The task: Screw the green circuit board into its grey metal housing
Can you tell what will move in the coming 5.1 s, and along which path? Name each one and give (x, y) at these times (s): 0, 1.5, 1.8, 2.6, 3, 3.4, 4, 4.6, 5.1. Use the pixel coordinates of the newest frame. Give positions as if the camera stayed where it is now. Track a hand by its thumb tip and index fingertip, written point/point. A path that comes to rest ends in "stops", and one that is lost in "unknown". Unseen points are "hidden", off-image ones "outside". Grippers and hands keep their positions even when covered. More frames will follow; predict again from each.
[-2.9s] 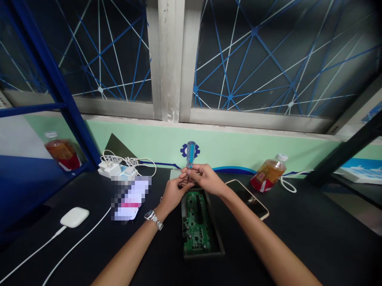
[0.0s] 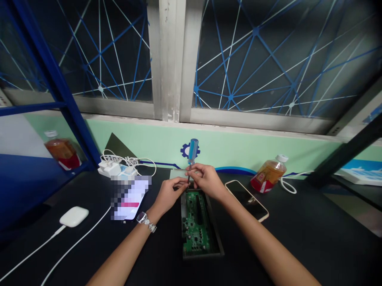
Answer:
blue-handled screwdriver: (192, 161) (237, 189) (236, 190) (238, 191) (245, 194) (242, 197) (244, 193) (241, 193) (241, 191)
left hand: (189, 185)/(191, 183) (194, 203)/(195, 201) (194, 201)/(196, 202) (195, 195)/(195, 198) (195, 196)/(195, 199) (196, 197)/(196, 200) (164, 194)/(165, 197) (161, 201)/(165, 199) (160, 200)/(163, 201)
right hand: (188, 173)/(188, 173) (221, 193)/(228, 191) (220, 194)/(227, 193) (224, 193)/(228, 192) (223, 195)/(224, 194) (220, 193)/(217, 198) (223, 191)/(219, 197) (219, 194)/(217, 203) (220, 192)/(219, 206)

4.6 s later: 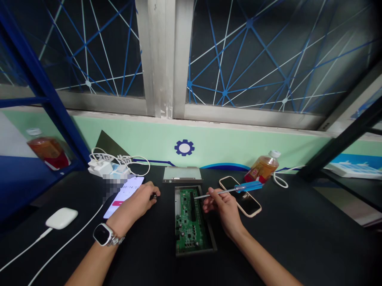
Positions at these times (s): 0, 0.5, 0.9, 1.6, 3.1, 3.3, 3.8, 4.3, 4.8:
blue-handled screwdriver: (233, 189) (232, 187) (218, 192) (209, 190) stops
green circuit board: (190, 220) (190, 220) (190, 220) (190, 220) (189, 199) (189, 199) (188, 197) (191, 187) (190, 198)
left hand: (154, 199)/(159, 197) (153, 198)/(156, 199) (168, 188)/(172, 188) (179, 186)/(182, 187) (169, 175)/(180, 179) (180, 187)/(186, 183) (176, 185)/(179, 174) (176, 190)/(171, 195) (179, 190)/(174, 201)
right hand: (211, 191)/(209, 199) (212, 188)/(211, 202) (215, 196)/(223, 210) (198, 208)/(203, 210) (189, 193)/(189, 203) (193, 195)/(187, 197) (199, 197)/(197, 185) (211, 187)/(201, 203) (195, 204)/(192, 205)

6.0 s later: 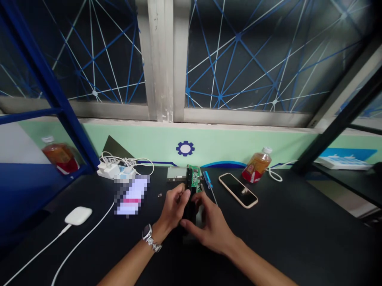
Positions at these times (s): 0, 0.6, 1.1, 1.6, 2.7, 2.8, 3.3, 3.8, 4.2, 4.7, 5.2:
green circuit board: (193, 191) (188, 195) (180, 197) (191, 200) (190, 193) (190, 191) (190, 192) (188, 197) (199, 205) (188, 202) (189, 186)
left hand: (189, 190)/(186, 201) (172, 175)/(176, 181) (166, 173)/(169, 184) (181, 196)/(186, 191) (177, 189)/(182, 187) (178, 190)/(183, 192) (177, 211)/(193, 211) (177, 213)/(194, 207) (186, 211)/(185, 172) (182, 197)/(179, 167) (180, 189)/(174, 188)
right hand: (186, 223)/(193, 207) (196, 212)/(196, 205) (204, 199)/(199, 189) (207, 202)/(205, 178) (205, 198)/(205, 178) (205, 199)/(206, 178) (206, 202)/(207, 181) (205, 204)/(202, 185) (213, 189)/(202, 192) (191, 232)/(195, 214) (202, 199)/(201, 200)

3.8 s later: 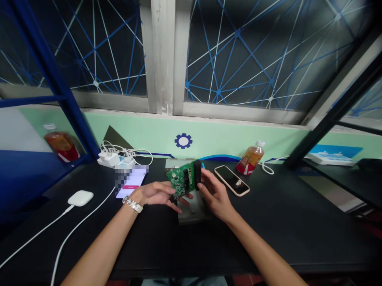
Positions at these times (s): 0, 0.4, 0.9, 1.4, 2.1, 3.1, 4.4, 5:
green circuit board: (184, 180) (194, 188) (184, 185) (186, 172) (189, 184) stops
left hand: (174, 193)/(189, 190) (182, 193)/(182, 160) (179, 182)/(176, 155) (177, 174)/(172, 174) (175, 177)/(179, 177) (191, 180)/(186, 166) (178, 172)/(176, 181) (178, 176)/(179, 177)
right hand: (200, 185)/(197, 169) (207, 173)/(197, 177) (185, 208)/(190, 195) (196, 183)/(196, 185) (200, 185)/(198, 168) (197, 184)/(192, 170) (199, 181)/(198, 180) (202, 184)/(196, 179)

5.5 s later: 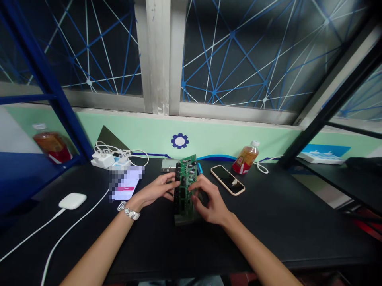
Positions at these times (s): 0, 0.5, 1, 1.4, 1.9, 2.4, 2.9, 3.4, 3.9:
green circuit board: (186, 187) (182, 183) (183, 177) (185, 180) (183, 171) (184, 185) (181, 184) (178, 193) (173, 181)
left hand: (182, 183)/(184, 180) (176, 176)/(175, 174) (185, 179)/(183, 173) (176, 170)/(180, 171) (166, 165)/(172, 172) (175, 180)/(178, 175) (180, 181)/(185, 175) (175, 178)/(182, 175) (173, 165)/(178, 165)
right hand: (194, 199)/(189, 193) (196, 186)/(196, 181) (183, 193)/(189, 188) (185, 194)/(187, 187) (196, 184)/(193, 177) (200, 185)/(193, 169) (184, 214)/(191, 168) (187, 196)/(190, 167) (181, 203)/(177, 175)

